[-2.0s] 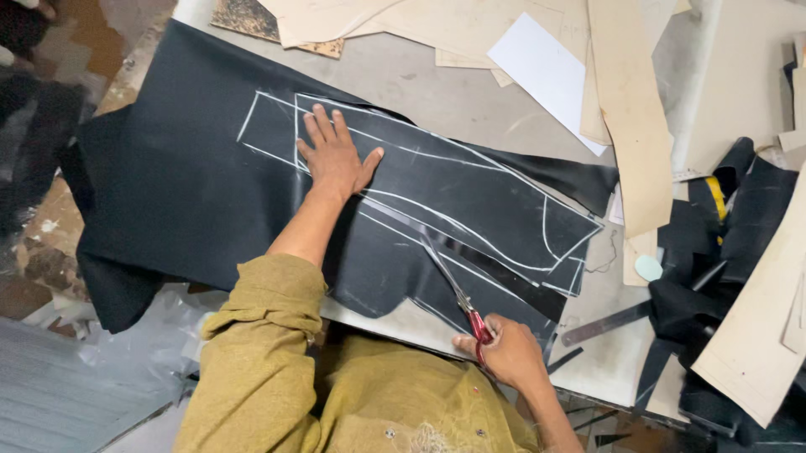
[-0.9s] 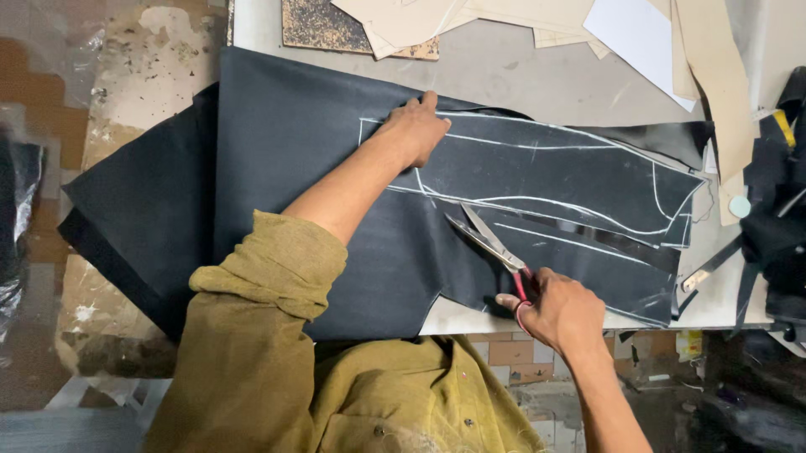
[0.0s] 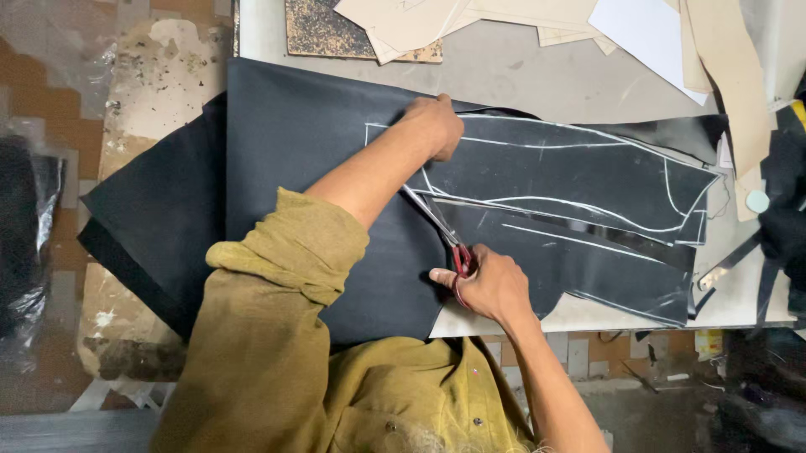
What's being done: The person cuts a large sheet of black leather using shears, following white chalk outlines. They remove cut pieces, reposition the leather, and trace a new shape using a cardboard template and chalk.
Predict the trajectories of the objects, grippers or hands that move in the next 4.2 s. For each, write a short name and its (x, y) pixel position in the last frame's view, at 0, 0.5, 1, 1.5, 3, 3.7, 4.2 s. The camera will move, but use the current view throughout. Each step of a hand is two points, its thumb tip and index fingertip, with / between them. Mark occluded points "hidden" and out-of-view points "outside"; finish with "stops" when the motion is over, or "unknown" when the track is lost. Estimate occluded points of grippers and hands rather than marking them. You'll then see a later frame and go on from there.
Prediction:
red-handled shears: (451, 238) (442, 243) (448, 245) (437, 218) (605, 320) (623, 265) (625, 260)
large black leather sheet: (296, 157) (296, 157) (296, 157) (296, 157) (286, 214) (248, 194) (203, 176)
long flared black leather offcut: (630, 130) (630, 130) (630, 130) (630, 130) (630, 130) (630, 130) (634, 111)
left hand: (430, 153)/(439, 137) (438, 142)/(449, 132) (443, 136)/(448, 122) (452, 138)/(452, 106) (578, 247)/(590, 194) (264, 165)/(223, 146) (507, 104)/(503, 87)
right hand: (438, 277)/(475, 273) (445, 270)/(456, 294) (439, 280)/(455, 300) (425, 247)/(442, 267) (591, 336)/(582, 351) (615, 296)/(613, 306) (608, 280)/(610, 298)

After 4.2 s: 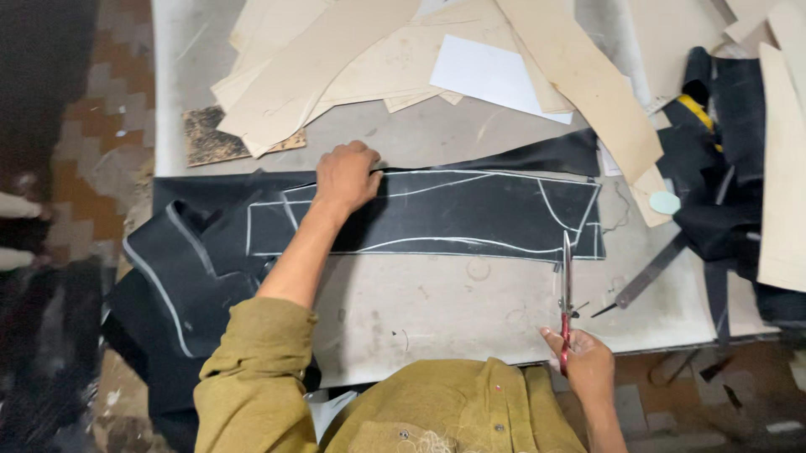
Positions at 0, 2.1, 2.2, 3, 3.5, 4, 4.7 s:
red-handled shears: (567, 306) (422, 280) (513, 280) (603, 279) (603, 279) (603, 279) (634, 264)
long chalk-marked black leather panel: (441, 210) (441, 210) (441, 210) (440, 207) (437, 192) (454, 156) (461, 153)
long flared black leather offcut: (504, 159) hidden (178, 45) (169, 76) stops
right hand: (543, 328)/(554, 349) (421, 309)/(430, 317) (498, 312)/(499, 325) (556, 199)/(567, 168) (572, 200)/(582, 200) (476, 22)/(469, 10) (610, 278)/(631, 269)

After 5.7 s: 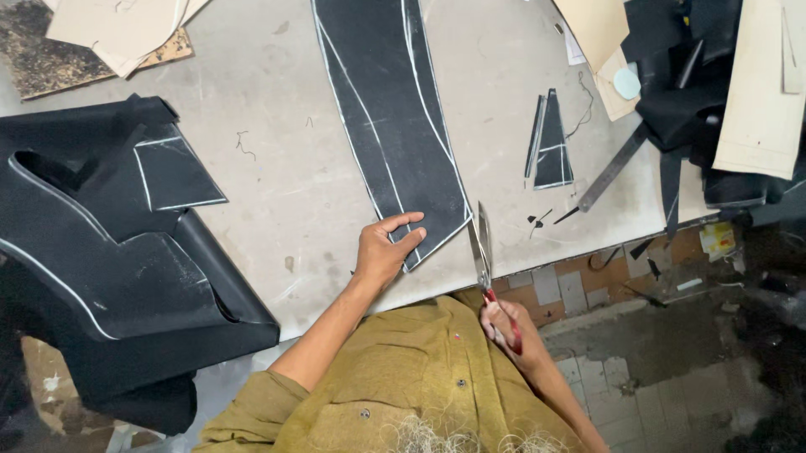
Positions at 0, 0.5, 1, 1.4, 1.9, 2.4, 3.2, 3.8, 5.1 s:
red-handled shears: (486, 279) (470, 263) (481, 260) (478, 229) (480, 239) (479, 254) (469, 238) (449, 205) (411, 145)
long chalk-marked black leather panel: (387, 101) (387, 101) (387, 101) (380, 94) (383, 110) (374, 115) (363, 102) stops
left hand: (423, 233)/(421, 220) (424, 237)/(422, 222) (425, 237)/(422, 223) (424, 241)/(422, 226) (422, 251)/(420, 237) (419, 274)/(419, 252) (396, 169)/(361, 125) (392, 165)/(358, 121) (388, 165)/(353, 122)
right hand: (490, 304)/(490, 331) (462, 280)/(463, 306) (471, 287)/(484, 310) (463, 253)/(488, 278) (474, 267)/(497, 286) (476, 287)/(494, 304) (460, 266)/(485, 282) (442, 232)/(467, 257) (399, 166)/(419, 193)

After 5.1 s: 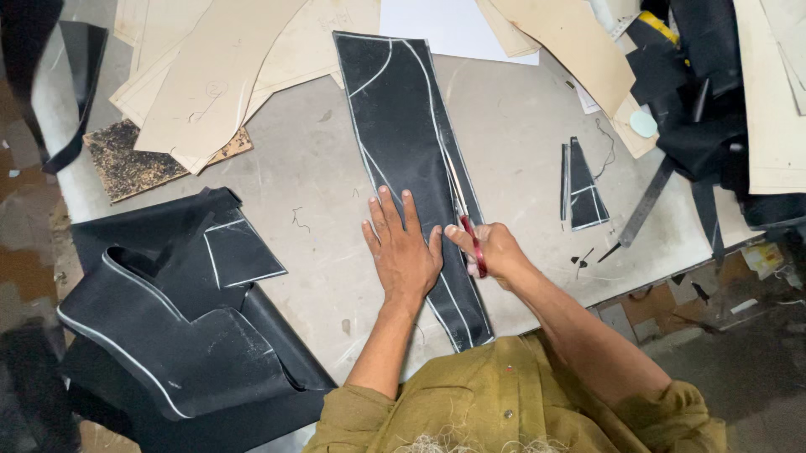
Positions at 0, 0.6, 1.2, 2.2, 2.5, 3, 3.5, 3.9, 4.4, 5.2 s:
red-handled shears: (462, 211) (450, 181) (446, 156) (451, 105) (451, 92) (448, 81) (512, 81) (537, 77) stops
long chalk-marked black leather panel: (413, 182) (413, 182) (413, 182) (413, 182) (413, 182) (413, 182) (413, 182) (413, 182) (428, 176) (432, 241)
left hand: (438, 229)/(403, 192) (438, 228)/(403, 192) (438, 227)/(403, 191) (438, 220)/(403, 186) (438, 221)/(403, 187) (437, 221)/(402, 188) (436, 225)/(401, 189) (404, 254)/(396, 240) (415, 296)/(415, 253) (405, 258)/(405, 251)
right hand: (449, 229)/(469, 253) (433, 191)/(454, 220) (431, 157)/(444, 188) (436, 111)/(459, 139) (443, 106)/(469, 131) (441, 94)/(471, 112) (506, 133)/(526, 138) (492, 250)/(519, 236) (482, 239)/(497, 211) (459, 230)/(463, 185)

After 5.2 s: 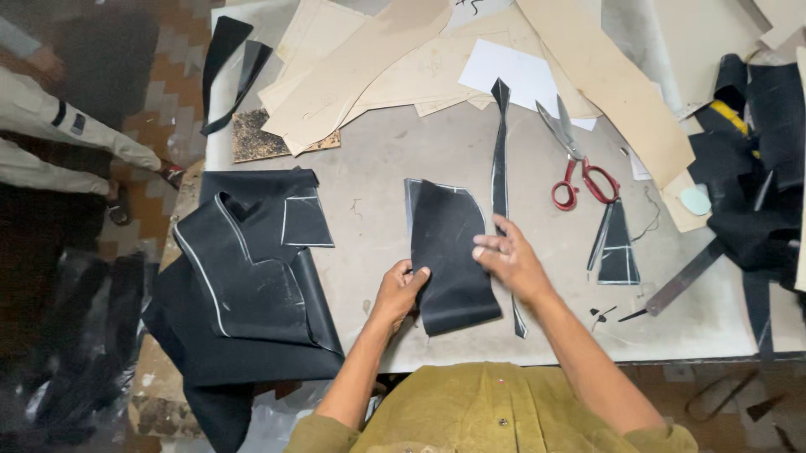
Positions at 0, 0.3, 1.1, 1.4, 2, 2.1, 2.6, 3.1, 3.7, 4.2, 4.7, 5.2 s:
red-handled shears: (574, 151) (574, 151) (574, 151) (574, 151) (574, 151) (574, 151) (574, 151) (574, 151) (574, 151) (574, 151) (629, 161) (619, 199)
large black leather sheet: (246, 283) (246, 283) (246, 283) (246, 283) (246, 283) (246, 283) (246, 283) (246, 283) (246, 283) (264, 285) (259, 297) (274, 271)
long chalk-marked black leather panel: (451, 258) (459, 247) (458, 242) (453, 245) (617, 200) (795, 146) outside hidden hidden hidden hidden hidden
thin chalk-edged leather strip: (500, 195) (500, 195) (500, 195) (500, 195) (500, 195) (500, 195) (522, 189) (502, 295) hidden hidden hidden hidden
small triangular leather offcut: (615, 249) (615, 249) (615, 249) (615, 249) (615, 249) (615, 249) (622, 245) (641, 228) hidden hidden hidden hidden
left hand: (426, 271)/(429, 266) (441, 271)/(436, 257) (450, 290)/(427, 293) (446, 282)/(451, 276) (495, 309)/(482, 317) (486, 294)/(474, 301) (505, 257)/(487, 254) (456, 387)/(442, 387) (328, 396)/(327, 410) (236, 251)/(196, 260) (303, 191)/(302, 176) (560, 259)/(566, 243)
right hand: (477, 253)/(493, 217) (498, 296)/(514, 272) (493, 293)/(508, 271) (508, 282)/(523, 272) (652, 223)/(654, 180) outside (598, 248)/(643, 240) (626, 237)/(644, 226) (612, 224)/(619, 200) (595, 183)/(626, 169) (592, 215)/(633, 180) (578, 295)/(577, 279)

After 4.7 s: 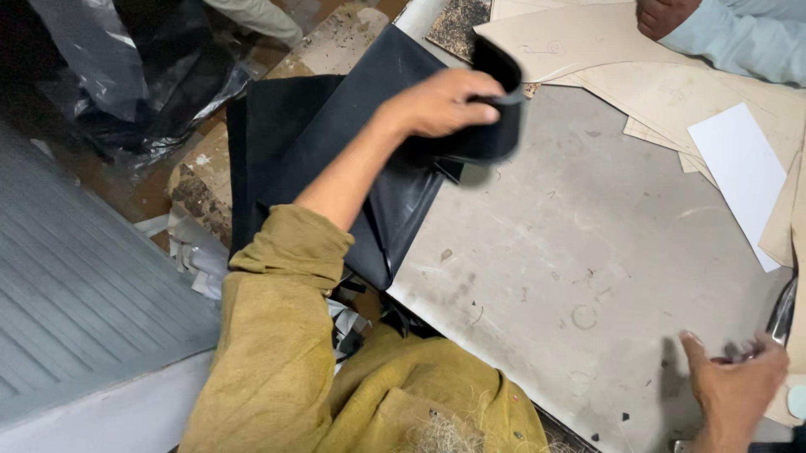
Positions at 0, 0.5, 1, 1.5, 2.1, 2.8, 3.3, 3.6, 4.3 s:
red-handled shears: (776, 327) (775, 360) stops
large black leather sheet: (365, 176) (373, 159) (368, 162) (363, 151) (360, 146) (357, 160) (374, 165) (409, 154) (427, 182)
left hand: (492, 118)/(500, 102) (645, 356)/(662, 349) (464, 211)/(468, 195) (436, 195)/(437, 173) (435, 194)/(430, 175) (474, 196)/(461, 185) (517, 180)/(492, 195) (672, 182)/(630, 206) (444, 187)/(438, 175)
right hand: (687, 340)/(756, 342) (623, 392)/(626, 376) (639, 410)/(645, 414) (643, 421)/(650, 437) (653, 423)/(659, 436) (691, 429)/(694, 444) (668, 410)/(667, 420) (683, 425)/(685, 435) outside

